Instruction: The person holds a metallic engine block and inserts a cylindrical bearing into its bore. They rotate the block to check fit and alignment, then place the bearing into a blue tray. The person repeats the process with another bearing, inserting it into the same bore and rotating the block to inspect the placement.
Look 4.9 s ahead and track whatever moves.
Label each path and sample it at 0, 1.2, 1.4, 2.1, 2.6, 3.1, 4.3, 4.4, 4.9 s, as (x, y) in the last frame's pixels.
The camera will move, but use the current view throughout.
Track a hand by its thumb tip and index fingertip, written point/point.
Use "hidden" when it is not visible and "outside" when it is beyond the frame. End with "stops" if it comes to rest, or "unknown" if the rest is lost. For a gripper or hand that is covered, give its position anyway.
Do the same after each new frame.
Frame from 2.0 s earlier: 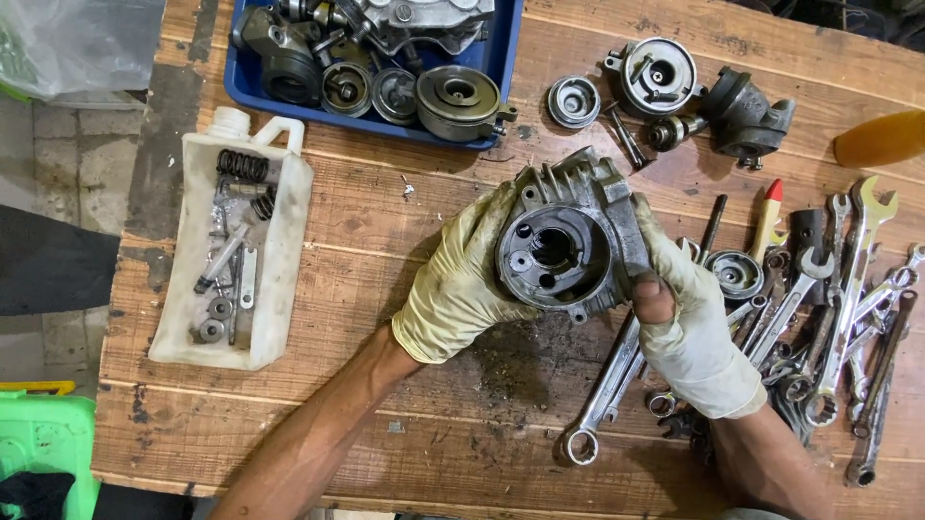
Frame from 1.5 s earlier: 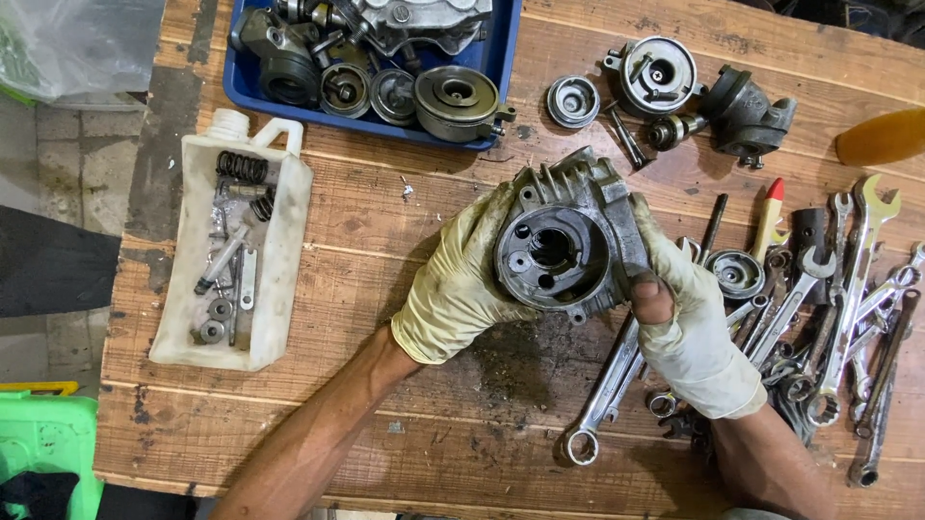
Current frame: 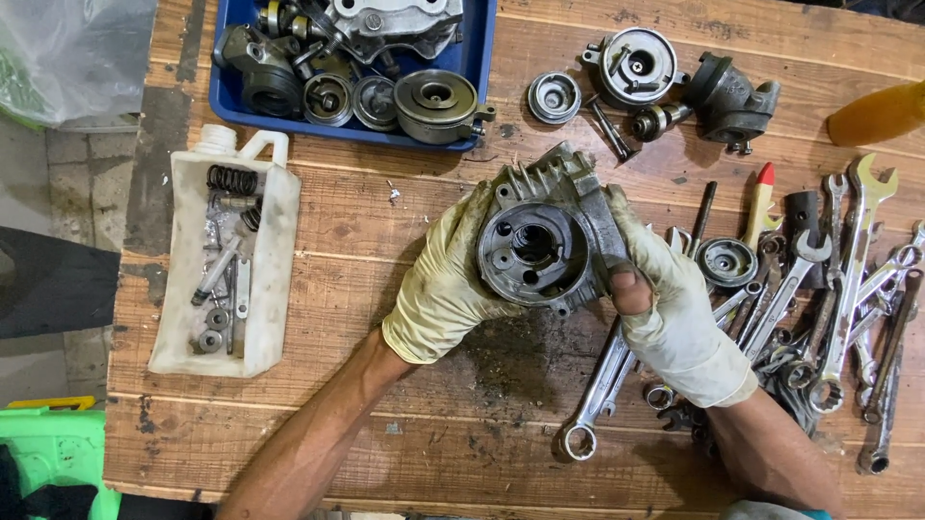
left hand: (529, 319)/(492, 188) (527, 326)/(494, 188) (527, 324)/(491, 189) (524, 323)/(492, 186) (525, 324)/(490, 183) (535, 324)/(491, 186) (530, 340)/(505, 216) (530, 347)/(512, 227) (575, 317)/(539, 237)
right hand: (611, 264)/(606, 202) (609, 266)/(601, 202) (614, 266)/(605, 204) (613, 265)/(610, 198) (614, 266)/(611, 202) (617, 266)/(611, 200) (613, 271)/(603, 211) (617, 273)/(605, 209) (623, 279)/(613, 214)

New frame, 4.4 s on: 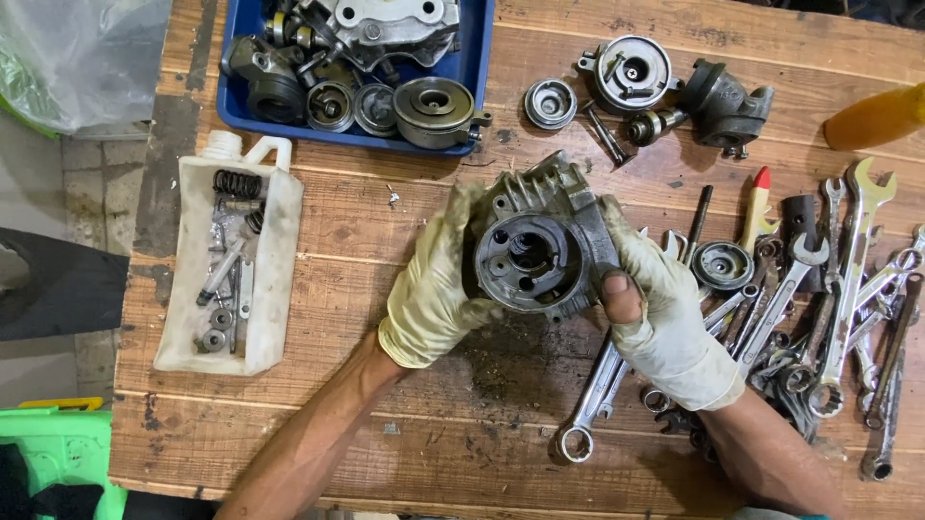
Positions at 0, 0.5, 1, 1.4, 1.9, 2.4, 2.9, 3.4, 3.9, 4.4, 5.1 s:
gray finned metal engine block: (545, 240) (551, 237) (546, 242) (545, 249) (553, 259) (552, 261) (552, 266) (550, 266) (549, 275) (550, 277) (558, 286)
left hand: (524, 347)/(505, 228) (567, 316)/(533, 239) (526, 302)/(487, 205) (523, 324)/(497, 202) (531, 324)/(500, 220) (531, 322)/(501, 218) (530, 328)/(496, 221) (536, 336)/(499, 222) (553, 359)/(519, 242) (562, 359)/(528, 242) (571, 378)/(540, 253)
right hand: (608, 273)/(597, 211) (614, 279)/(606, 216) (613, 280)/(603, 218) (622, 300)/(616, 233) (622, 317)/(619, 255) (622, 318)/(612, 259) (620, 316)/(614, 253) (604, 308)/(591, 263) (597, 303)/(589, 264) stops

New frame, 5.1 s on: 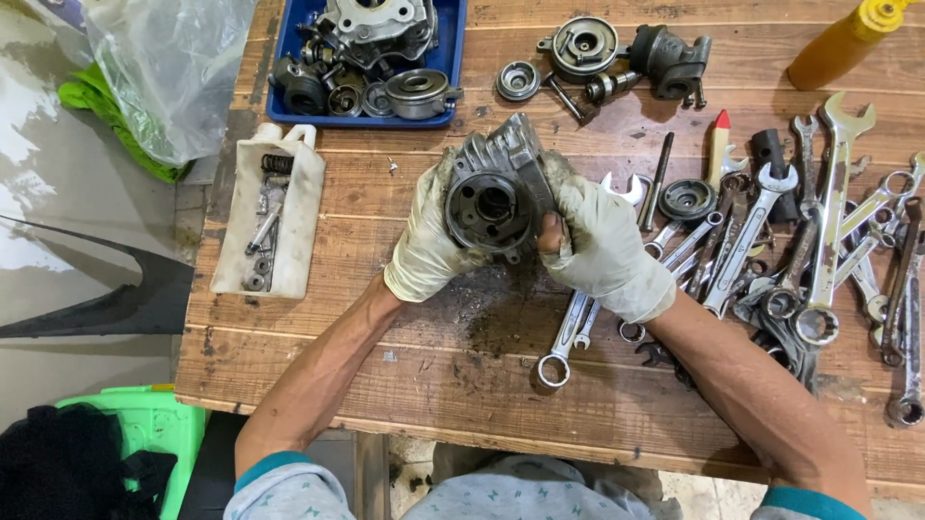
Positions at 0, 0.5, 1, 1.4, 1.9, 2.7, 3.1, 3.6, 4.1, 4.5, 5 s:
gray finned metal engine block: (499, 191) (498, 189) (498, 187) (499, 184) (497, 185) (490, 166) (502, 162) (520, 161) (496, 138) stops
left hand: (503, 253)/(470, 152) (502, 254)/(472, 151) (496, 247)/(468, 152) (493, 245)/(467, 155) (487, 246)/(465, 161) (491, 227)/(449, 151) (493, 207)/(452, 153) (500, 176)/(465, 140) (452, 132)/(438, 116) (443, 136)/(435, 118) (443, 142)/(446, 126)
right hand: (547, 215)/(538, 179) (551, 218)/(541, 186) (550, 223)/(539, 188) (543, 226)/(537, 185) (541, 227)/(540, 173) (530, 174)/(533, 130) (552, 158)/(541, 142) (555, 137)/(537, 137) (542, 140)/(529, 129) (541, 150)/(529, 137) (541, 151)/(531, 139)

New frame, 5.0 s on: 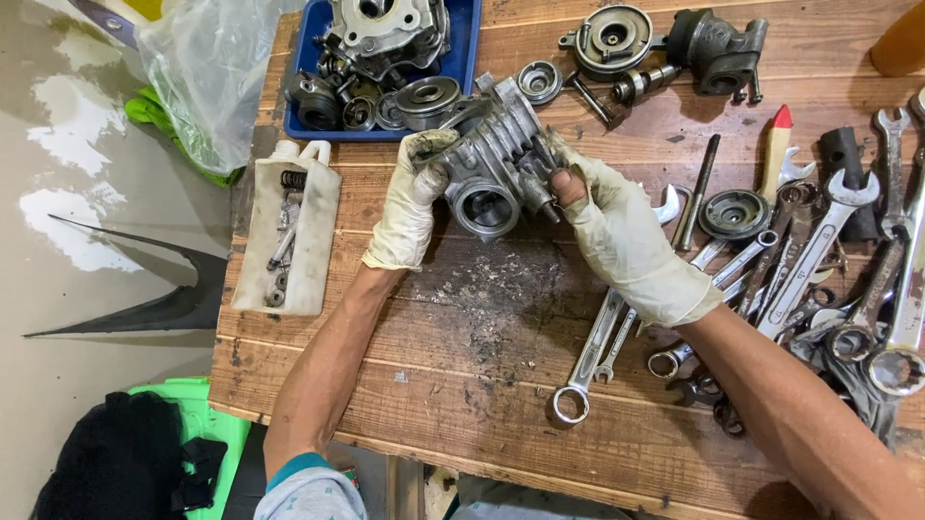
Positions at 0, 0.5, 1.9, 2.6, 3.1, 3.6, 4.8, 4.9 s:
gray finned metal engine block: (496, 155) (494, 156) (488, 161) (490, 162) (487, 164) (495, 163) (448, 179) (451, 178)
left hand: (447, 159)/(451, 140) (445, 166)/(440, 139) (447, 176)/(427, 117) (447, 171)/(433, 116) (454, 174)/(433, 119) (457, 173)/(435, 119) (415, 208)/(428, 122) (430, 206)/(427, 125)
right hand: (546, 171)/(538, 154) (563, 174)/(545, 169) (555, 174)/(545, 189) (550, 180)/(566, 134) (546, 179)/(558, 135) (566, 180)/(565, 147) (533, 136)/(529, 109) (474, 113)/(467, 83)

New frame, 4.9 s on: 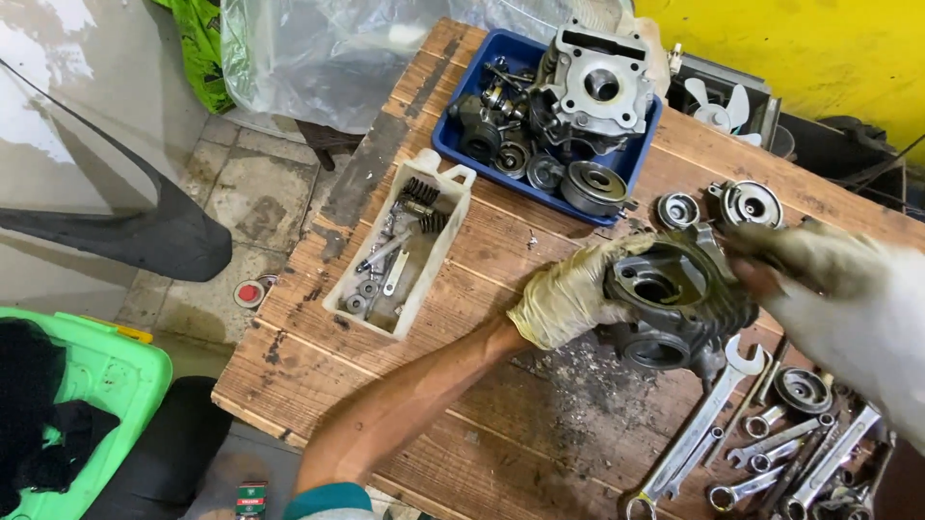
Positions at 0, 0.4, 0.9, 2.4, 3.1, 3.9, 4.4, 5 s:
gray finned metal engine block: (676, 300) (675, 303) (672, 301) (667, 311) (666, 316) (665, 312) (661, 303) (620, 290)
left hand: (648, 317)/(654, 237) (645, 318)/(652, 236) (643, 316)/(653, 240) (646, 321)/(653, 244) (643, 320)/(641, 244) (641, 320)/(642, 241) (641, 318)/(645, 239) (632, 313)/(623, 267)
right hand: (741, 265)/(729, 231) (564, 142)/(521, 135) (506, 90)/(479, 74) (527, 116)/(521, 110) (523, 122)/(520, 125) (523, 124)/(523, 115) (512, 36)/(502, 32) (494, 52)/(493, 41)

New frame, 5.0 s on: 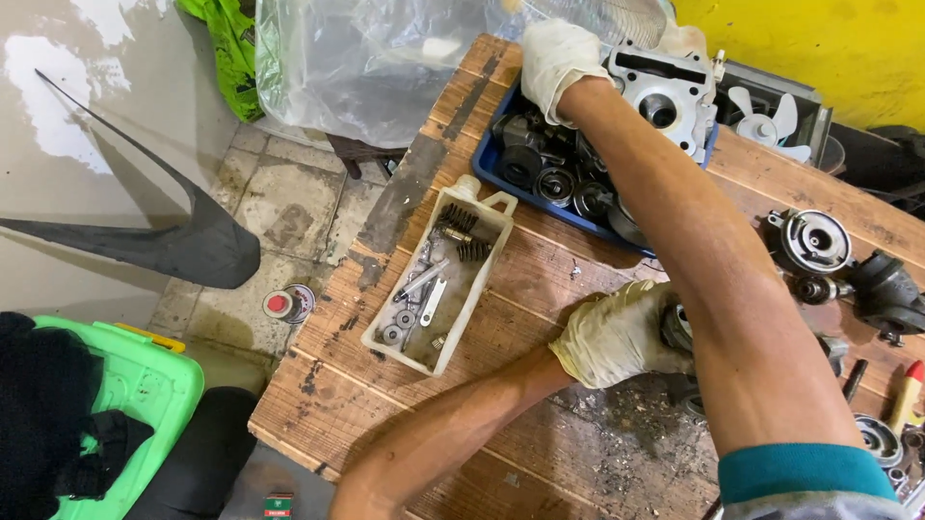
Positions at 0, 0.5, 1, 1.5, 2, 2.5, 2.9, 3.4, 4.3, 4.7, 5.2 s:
gray finned metal engine block: (682, 335) (721, 350) (732, 360) (756, 365) (744, 360) (748, 354) (740, 351) (715, 336) stops
small metal rocker arm: hidden hidden hidden outside (849, 485) (823, 488) (787, 455) (756, 437) (768, 437) hidden hidden
left hand: (698, 364)/(684, 308) (712, 373)/(705, 292) (713, 372)/(703, 279) (718, 387)/(707, 279) (708, 384)/(687, 300) (709, 389)/(673, 314) (703, 387)/(663, 313) (666, 369)/(639, 300) (659, 362)/(631, 294) (664, 367)/(635, 295) (666, 371)/(637, 297)
right hand: (539, 71)/(538, 59) (578, 85)/(583, 101) (868, 248)/(813, 241) outside (870, 506)/(898, 493) (815, 506)/(871, 496) (793, 468)/(828, 455) (758, 462)/(780, 448) (759, 453)/(773, 442) (743, 444)/(769, 440) (754, 447)/(771, 437)

